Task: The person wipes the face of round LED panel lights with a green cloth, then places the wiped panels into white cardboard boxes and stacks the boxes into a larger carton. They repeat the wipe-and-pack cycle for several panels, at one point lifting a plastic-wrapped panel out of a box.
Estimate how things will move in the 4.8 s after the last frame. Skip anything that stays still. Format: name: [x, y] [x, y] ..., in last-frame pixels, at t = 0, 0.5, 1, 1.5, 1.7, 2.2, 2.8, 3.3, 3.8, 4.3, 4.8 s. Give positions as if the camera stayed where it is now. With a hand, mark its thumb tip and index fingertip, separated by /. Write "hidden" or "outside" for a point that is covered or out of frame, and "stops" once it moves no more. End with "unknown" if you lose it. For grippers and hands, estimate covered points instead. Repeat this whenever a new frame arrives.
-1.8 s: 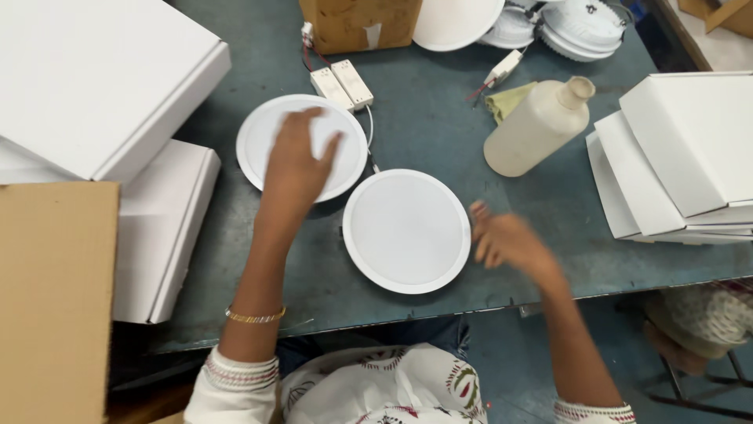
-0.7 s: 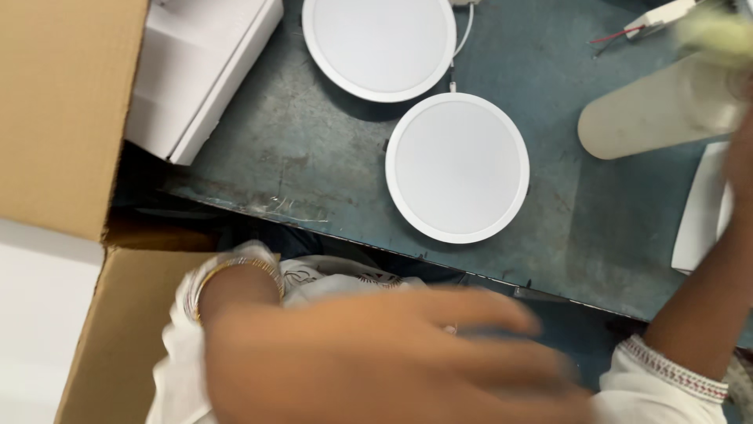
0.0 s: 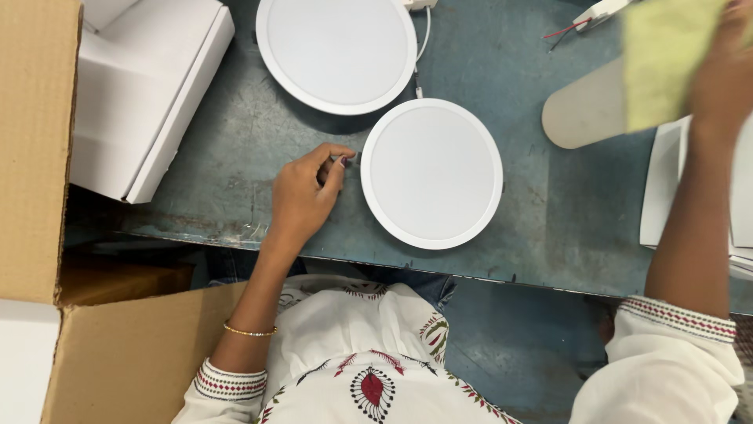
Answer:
green cloth: [665, 59] [668, 86] [653, 136] [640, 180] [590, 193] [687, 112] [450, 156] [383, 200] [433, 208] [426, 123] [434, 178]
translucent plastic bottle: [602, 104] [613, 98] [605, 120] [598, 137] [612, 128] [624, 129] [640, 116] stops
left hand: [341, 162]/[348, 154] [341, 161]/[349, 155] [334, 159]/[344, 145] [329, 161]/[341, 152] [328, 160]/[340, 153] [327, 149]/[336, 139] [380, 147]/[378, 130] [361, 124]/[396, 121] [368, 129]/[398, 127] [357, 133]/[390, 133] [359, 132]/[389, 137]
right hand: [716, 29]/[716, 26] [676, 59]/[671, 70] unknown

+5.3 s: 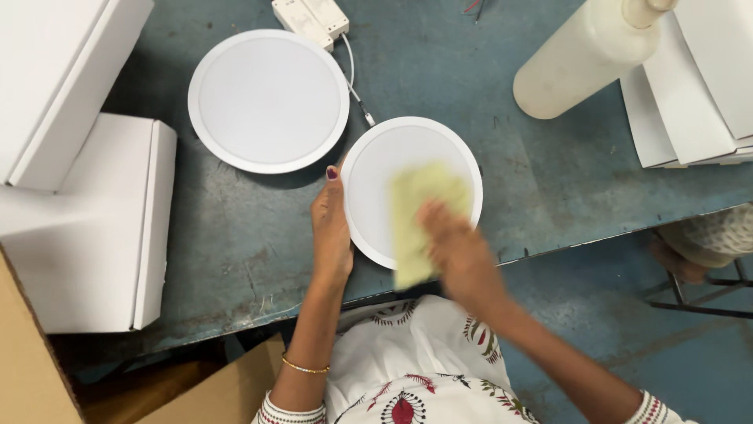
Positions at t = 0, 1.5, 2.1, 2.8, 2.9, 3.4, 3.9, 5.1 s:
green cloth: [424, 218] [455, 150] [446, 144] [431, 136] [448, 147] [451, 146] [442, 243] [424, 230]
left hand: [330, 177]/[359, 164] [352, 172]/[360, 154] [354, 176]/[361, 157] [355, 176]/[360, 157] [355, 176]/[359, 157] [355, 174]/[360, 154] [357, 174]/[370, 157] [343, 166]/[375, 142]
right hand: [429, 244]/[422, 203] [471, 171]/[465, 136] [466, 162]/[456, 133] [457, 151]/[447, 126] [468, 162]/[458, 136] [472, 155]/[466, 134] [456, 262]/[445, 236] [420, 244]/[422, 194]

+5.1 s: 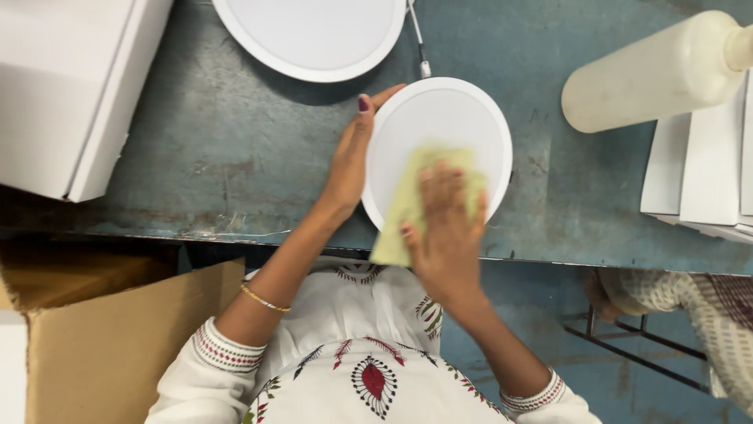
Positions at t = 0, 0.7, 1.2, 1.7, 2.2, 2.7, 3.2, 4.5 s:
green cloth: [424, 200] [501, 138] [341, 155] [324, 194] [384, 47] [314, 32] [359, 42] [392, 33]
round white LED panel light: [437, 163] [518, 112] stops
round white LED panel light: [309, 18] [327, 60] [336, 83] [341, 101] [339, 107] [341, 106] [336, 106] [334, 103]
right hand: [414, 213]/[436, 163] [509, 152]/[516, 111] [377, 129]/[372, 80] [310, 143]/[322, 70] outside outside outside [379, 54]/[397, 1]

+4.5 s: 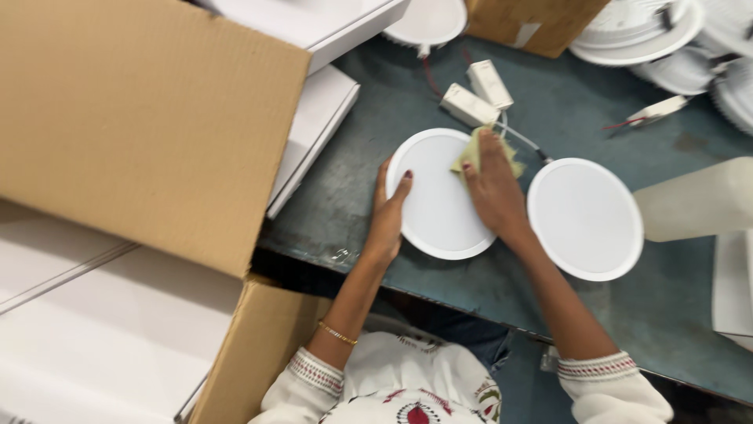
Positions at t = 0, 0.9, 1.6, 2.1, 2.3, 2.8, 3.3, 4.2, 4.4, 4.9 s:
green cloth: [482, 155] [485, 203] [394, 169] [399, 152] [437, 135] [503, 288] [701, 349] [611, 250] stops
round white LED panel light: [445, 193] [440, 194] [442, 192] [441, 193] [442, 193] [468, 160] [608, 216] [590, 215] stops
left hand: [409, 177]/[403, 155] [393, 173]/[402, 157] [344, 173]/[387, 164] [352, 167]/[392, 157] [376, 167]/[398, 155] [430, 147]/[419, 114] [599, 245]/[658, 255] [518, 157]/[532, 121] [416, 40]/[382, 33] [407, 13]/[399, 11]
right hand: [471, 168]/[488, 136] [463, 223]/[477, 184] [379, 207]/[368, 165] [384, 182]/[380, 144] [422, 144]/[437, 108] [551, 284]/[522, 262] outside/[751, 322] [654, 270]/[640, 237] [655, 264]/[639, 232] [655, 257]/[639, 230]

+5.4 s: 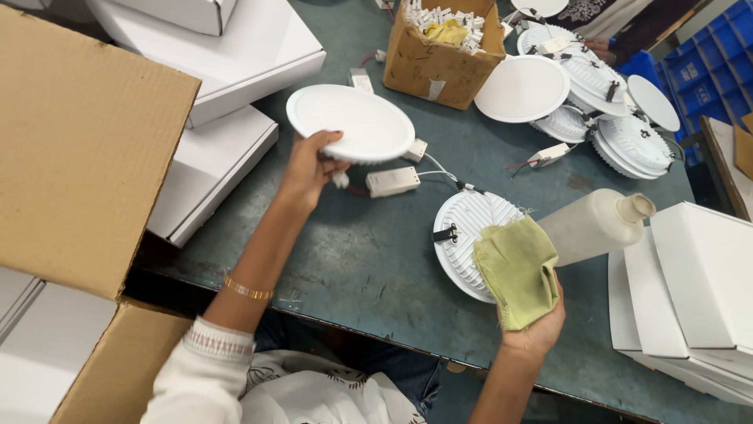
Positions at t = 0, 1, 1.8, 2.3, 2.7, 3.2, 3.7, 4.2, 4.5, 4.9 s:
green cloth: [518, 269] [432, 253] [377, 209] [380, 216] [340, 251] [380, 219] [362, 210] [345, 253] [354, 204] [393, 227]
round white LED panel light: [351, 122] [341, 248] [349, 232] [340, 237] [354, 229] [342, 227] [345, 230] [360, 228] [356, 233] [353, 229]
left hand: [334, 132]/[327, 123] [315, 215]/[325, 212] [334, 177]/[365, 181] [332, 180]/[363, 184] [335, 182]/[364, 185] [321, 178]/[361, 182] [325, 180]/[361, 180] [334, 186]/[365, 189] [323, 183]/[360, 183] [328, 181]/[363, 186]
right hand: [555, 276]/[540, 253] [461, 251]/[453, 224] [381, 221]/[384, 208] [382, 228]/[386, 204] [348, 249]/[339, 216] [373, 215]/[373, 207] [365, 210]/[358, 187] [348, 245]/[344, 207] [334, 183]/[332, 162] [383, 228]/[380, 199]

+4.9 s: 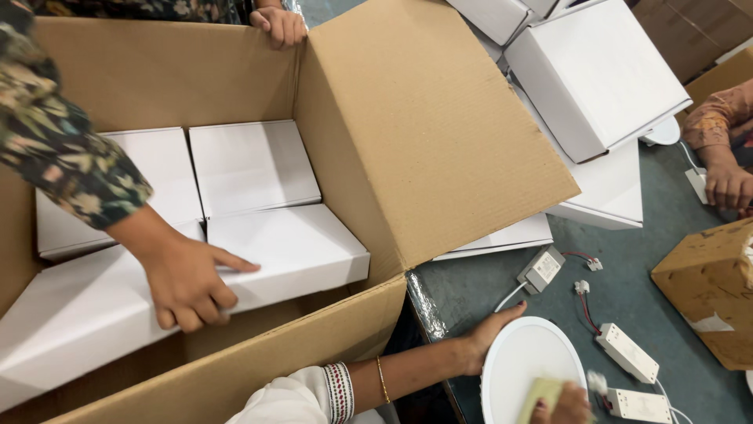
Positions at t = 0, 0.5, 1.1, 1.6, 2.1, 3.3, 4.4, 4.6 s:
green cloth: [546, 400] [536, 332] [528, 333] [526, 346] [523, 351] [517, 332] outside outside
round white LED panel light: [534, 379] [531, 381] [534, 376] [512, 398] [508, 394] [510, 393] [531, 385] [531, 382]
left hand: [522, 306]/[547, 338] [519, 310]/[540, 322] [525, 313]/[544, 321] [500, 332]/[524, 339] [481, 338]/[492, 337] [480, 316]/[500, 327] [508, 335]/[536, 309] [509, 331]/[535, 307]
right hand: [534, 389]/[556, 365] [542, 311]/[549, 292] [535, 309]/[546, 279] [620, 320]/[577, 286] [593, 285]/[547, 276] [529, 312]/[553, 289] [527, 419]/[574, 410] [493, 414]/[540, 397]

